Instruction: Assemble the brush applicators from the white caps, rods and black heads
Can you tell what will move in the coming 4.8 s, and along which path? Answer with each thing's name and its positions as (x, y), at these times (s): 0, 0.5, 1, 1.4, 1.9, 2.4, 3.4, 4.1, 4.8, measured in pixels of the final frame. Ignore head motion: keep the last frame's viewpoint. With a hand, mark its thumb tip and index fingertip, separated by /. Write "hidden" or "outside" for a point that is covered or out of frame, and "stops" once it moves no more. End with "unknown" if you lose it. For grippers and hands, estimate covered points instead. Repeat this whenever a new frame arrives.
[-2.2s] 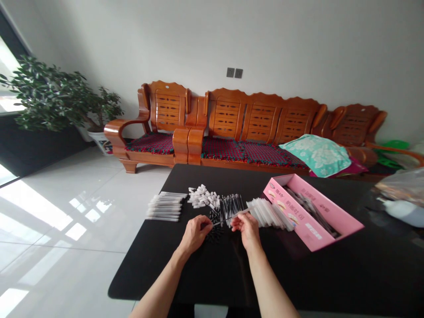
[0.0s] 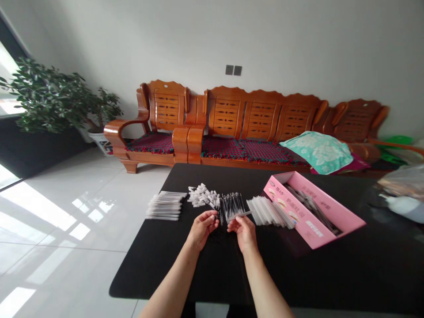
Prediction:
left hand: (216, 216)/(216, 213) (223, 219)/(220, 218) (226, 219)/(222, 217) (226, 218)/(221, 216) (224, 212)/(222, 216) (227, 217)/(223, 219) (227, 214)/(223, 216) (227, 216)/(223, 220) (227, 214)/(224, 223)

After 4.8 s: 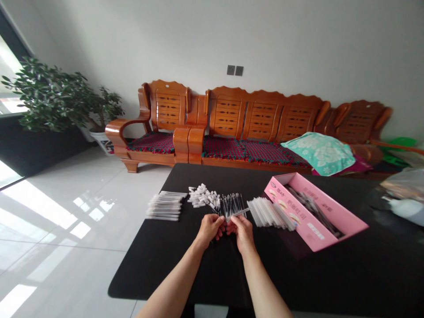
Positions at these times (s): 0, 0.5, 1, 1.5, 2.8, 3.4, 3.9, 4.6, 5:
translucent tube barrel: (237, 214) (237, 214) (233, 212) (218, 212) (222, 218) (219, 217) (156, 202) (162, 202) hidden
small white cap: hidden hidden (195, 205) (200, 206) (214, 210) (213, 211) hidden hidden hidden
small white cap: hidden hidden hidden (207, 213) hidden hidden (207, 222) stops
left hand: (227, 215)/(224, 224) (228, 217)/(224, 225) (195, 209)/(199, 205) (199, 206)/(201, 207) (215, 207)/(216, 206) (214, 208)/(215, 206) (149, 199)/(151, 198) (150, 202)/(149, 200) (179, 209)/(180, 205)
right hand: (231, 216)/(231, 220) (232, 216)/(231, 220) (232, 219)/(231, 220) (230, 221)/(227, 224) (226, 219)/(225, 226) (227, 218)/(225, 226) (228, 217)/(225, 222) (229, 218)/(225, 222) (242, 213)/(240, 216)

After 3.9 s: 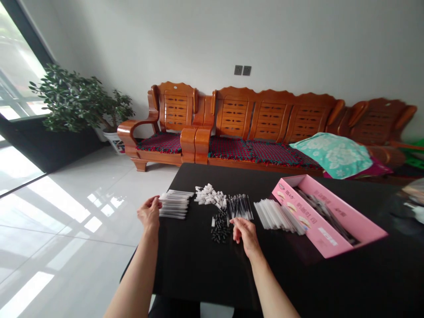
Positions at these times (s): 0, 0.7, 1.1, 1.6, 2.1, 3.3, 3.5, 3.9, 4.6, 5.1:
translucent tube barrel: hidden hidden hidden (261, 212) (256, 216) (251, 217) (251, 218) (257, 203) (239, 210) (244, 214)
thin dark rod: hidden hidden hidden hidden hidden (229, 207) (224, 211) (229, 211) (228, 216) hidden
left hand: (158, 198)/(159, 196) (158, 200)/(158, 198) (186, 208)/(186, 204) (195, 214)/(198, 212) (196, 214)/(199, 212) (225, 211)/(226, 215) (220, 214)/(222, 216) (216, 218)/(217, 218) (226, 219)/(227, 217) (211, 217)/(211, 217)
right hand: (235, 218)/(231, 223) (235, 219)/(231, 223) (249, 215)/(247, 218) (261, 219)/(263, 219) (254, 218)/(255, 224) (247, 220)/(246, 224) (249, 217)/(249, 220) (252, 203)/(252, 206) (239, 210)/(238, 213) (241, 217)/(241, 218)

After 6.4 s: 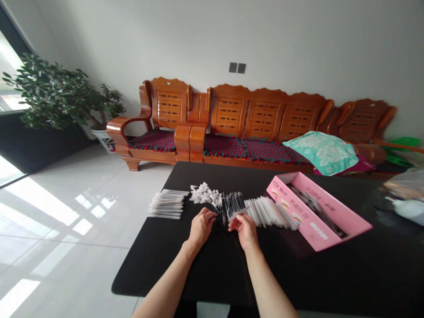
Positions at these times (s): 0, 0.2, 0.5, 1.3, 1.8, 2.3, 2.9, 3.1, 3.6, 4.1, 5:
left hand: (213, 218)/(217, 216) (218, 218)/(224, 219) (216, 218)/(221, 217) (219, 215)/(218, 215) (221, 214)/(218, 214) (221, 216)/(218, 213) (219, 211)/(217, 219) (219, 212)/(217, 220) (222, 216)/(218, 217) (222, 215)/(217, 215) (219, 211)/(218, 217)
right hand: (236, 215)/(236, 216) (237, 216)/(236, 217) (237, 216)/(236, 217) (230, 211)/(230, 212) (228, 211)/(228, 211) stops

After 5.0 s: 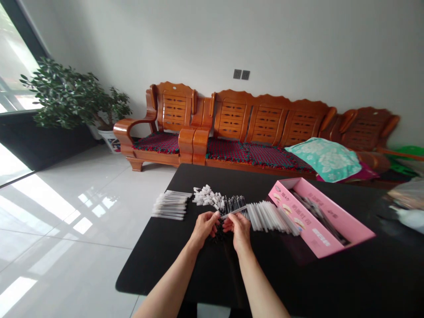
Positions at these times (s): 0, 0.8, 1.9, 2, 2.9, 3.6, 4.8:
translucent tube barrel: (234, 212) (233, 214) (220, 218) (220, 218) (221, 221) (219, 222) hidden
left hand: (222, 214)/(220, 220) (205, 215)/(207, 213) (208, 209)/(210, 209) (208, 209)/(211, 209) (213, 210)/(214, 211) (212, 211)/(213, 211) unknown
right hand: (229, 213)/(229, 217) (235, 219)/(233, 220) (230, 224)/(227, 226) (230, 224)/(227, 226) (225, 222)/(224, 228) (225, 221)/(224, 229) (229, 220)/(225, 226)

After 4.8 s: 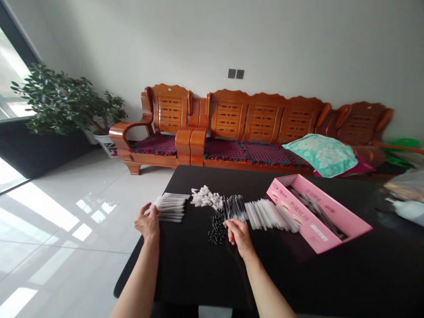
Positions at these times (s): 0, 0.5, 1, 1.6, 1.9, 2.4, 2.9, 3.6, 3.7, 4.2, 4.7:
translucent tube barrel: hidden (254, 212) (248, 211) (242, 218) (242, 219) (246, 215) (250, 203) (233, 211) (233, 211) (239, 217) (238, 218)
thin dark rod: hidden hidden hidden hidden (225, 208) (219, 210) (224, 212) (220, 219) hidden hidden hidden
right hand: (227, 220)/(224, 225) (254, 218)/(255, 219) (245, 217)/(245, 220) (240, 222)/(238, 224) (239, 223)/(238, 226) (241, 218)/(241, 222) (245, 202)/(246, 206) (230, 212)/(230, 213) (229, 214)/(229, 214) (237, 219)/(237, 217) (236, 219)/(236, 217)

